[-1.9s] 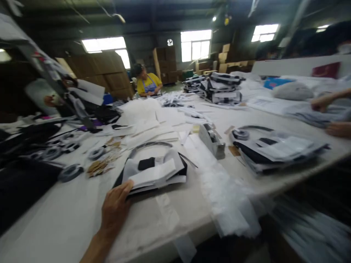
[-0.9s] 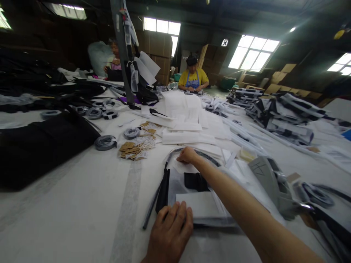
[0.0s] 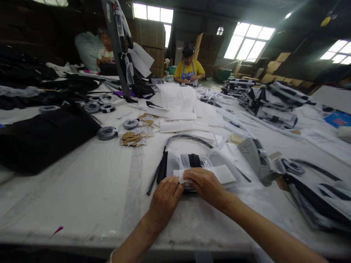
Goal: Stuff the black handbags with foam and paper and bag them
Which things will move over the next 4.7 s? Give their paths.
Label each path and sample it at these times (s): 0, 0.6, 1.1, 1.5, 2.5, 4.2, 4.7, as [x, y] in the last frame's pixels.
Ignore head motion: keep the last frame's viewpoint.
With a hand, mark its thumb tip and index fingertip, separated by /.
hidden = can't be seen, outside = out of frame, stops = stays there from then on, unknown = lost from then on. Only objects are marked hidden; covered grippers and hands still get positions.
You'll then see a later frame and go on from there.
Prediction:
folded black handbag wrapped in white foam: [195, 168] [200, 175] [203, 179] [201, 176] [199, 171] [207, 175] [209, 175]
left hand: [179, 188]/[184, 182] [178, 194]/[189, 184] [180, 197]/[191, 189] [178, 197]/[190, 188] [184, 197]/[184, 190] [189, 196]/[196, 186] [190, 197]/[196, 187]
right hand: [188, 179]/[183, 179] [212, 244]/[201, 227] [188, 250]/[175, 251] [186, 222]/[176, 223] [185, 180]/[181, 181] unknown

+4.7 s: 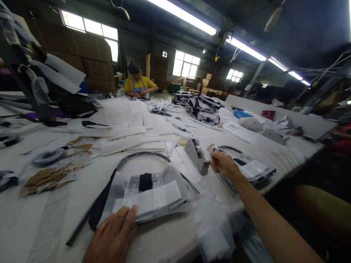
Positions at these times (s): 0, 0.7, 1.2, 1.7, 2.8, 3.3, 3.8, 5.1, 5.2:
folded black handbag wrapped in white foam: [145, 193] [142, 197] [143, 198] [143, 198] [142, 197] [140, 207] stops
brown paper hang tag: hidden hidden hidden hidden hidden hidden hidden [69, 206] [84, 194]
piece of clear tape: [209, 159] [163, 177] [125, 186] [133, 191] hidden hidden hidden hidden hidden
left hand: [128, 230]/[136, 212] [122, 232]/[134, 211] [123, 232]/[134, 210] [125, 232]/[135, 211] [85, 188]/[90, 184] [60, 187]/[59, 187] [12, 175]/[12, 183] [73, 207]/[87, 196] [84, 202]/[92, 194]
right hand: [209, 154]/[211, 158] [168, 182]/[172, 184] [129, 195]/[130, 182] [133, 178]/[138, 165] [124, 194]/[127, 176] [124, 207]/[126, 192] [88, 179]/[88, 173] [68, 189]/[91, 188] [86, 178]/[100, 181]

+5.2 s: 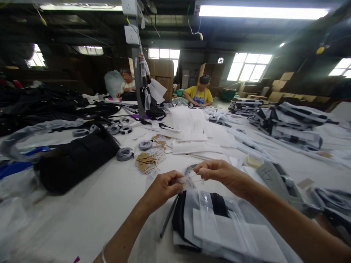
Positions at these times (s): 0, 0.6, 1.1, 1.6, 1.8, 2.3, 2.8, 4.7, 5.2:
folded black handbag wrapped in white foam: [218, 223] [218, 223] [218, 223] [218, 223] [216, 211] [217, 212] hidden [214, 211] [217, 224]
brown paper hang tag: [188, 183] [194, 185] [211, 185] [198, 182] [198, 181] [197, 180] [198, 181] [174, 167] [173, 171]
left hand: [184, 188]/[186, 184] [201, 179]/[203, 184] [176, 173]/[179, 175] [179, 177]/[181, 171] [180, 175]/[184, 169] [178, 174]/[181, 169] [179, 175]/[181, 178] [172, 172]/[170, 175] unknown
right hand: [198, 172]/[199, 177] [196, 160]/[189, 164] [196, 174]/[197, 177] [186, 178]/[185, 179] [183, 179]/[186, 183] [182, 177]/[182, 178] unknown

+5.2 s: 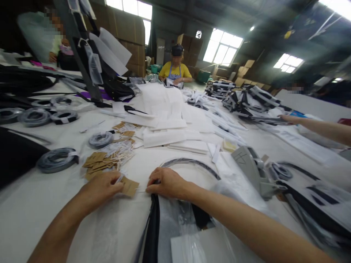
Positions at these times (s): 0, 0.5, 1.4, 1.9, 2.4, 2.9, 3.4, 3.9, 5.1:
folded black handbag wrapped in white foam: [200, 230] [199, 222] [193, 205] [199, 225] [199, 225] [199, 225] [199, 225] [198, 221] [202, 215]
coiled strap in plastic wrap: [101, 140] [101, 140] [101, 140] [110, 137] [156, 144] [189, 176] [176, 185] [176, 177] [180, 178]
right hand: [147, 192]/[147, 190] [224, 153]/[227, 160] [217, 159]/[214, 154] [213, 160]/[212, 157] [216, 157]/[214, 153] [196, 178]/[188, 169] [180, 177]/[178, 171] [177, 168]/[172, 160] [223, 149]/[221, 152]

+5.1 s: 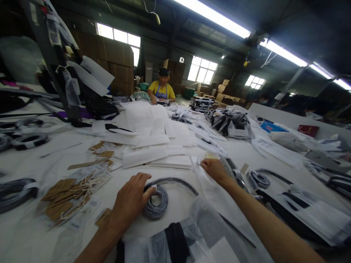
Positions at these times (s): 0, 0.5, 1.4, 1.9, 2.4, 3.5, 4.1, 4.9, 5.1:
folded black handbag wrapped in white foam: [178, 245] [170, 258] [170, 258] [170, 258] [177, 258] [168, 260] [172, 259] [170, 253] [171, 256]
coiled strap in plastic wrap: [155, 202] [151, 208] [151, 208] [151, 208] [153, 205] [139, 206] [139, 209] [142, 211] [142, 213]
short cardboard strip: hidden [173, 187] [155, 170] [166, 186] [158, 203] [148, 195] [137, 187] [147, 195] [147, 196]
long cardboard strip: hidden hidden [196, 158] [188, 157] stops
left hand: [151, 186]/[150, 179] [169, 193]/[164, 196] [157, 177]/[160, 180] [163, 191]/[160, 203] [148, 196]/[150, 184] [147, 178]/[144, 194] [141, 185]/[134, 193] [145, 181]/[139, 191] [146, 190]/[141, 189]
right hand: [203, 163]/[201, 167] [179, 178]/[181, 183] [192, 156]/[195, 157] [159, 202]/[160, 191] [165, 206]/[163, 208] [148, 197]/[148, 203] [145, 202]/[139, 206] [144, 197]/[151, 187] [146, 199]/[152, 188]

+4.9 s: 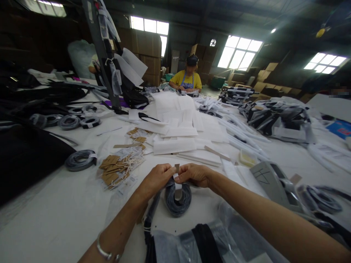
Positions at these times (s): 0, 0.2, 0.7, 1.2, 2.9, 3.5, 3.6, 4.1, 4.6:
folded black handbag wrapped in white foam: [206, 247] [207, 250] [207, 255] [206, 254] hidden outside outside outside outside
piece of clear tape: hidden hidden hidden hidden [330, 227] [188, 187] [175, 187] [173, 180] hidden
left hand: [176, 170]/[170, 177] [177, 178]/[172, 176] [175, 189]/[174, 186] [173, 185]/[173, 180] unknown
right hand: [176, 184]/[181, 177] [178, 186]/[183, 177] [175, 185]/[182, 183] [175, 182]/[172, 183] [335, 229]/[339, 242] [204, 196]/[203, 185] [176, 187]/[182, 171] [172, 182]/[178, 172] [173, 182]/[173, 179]

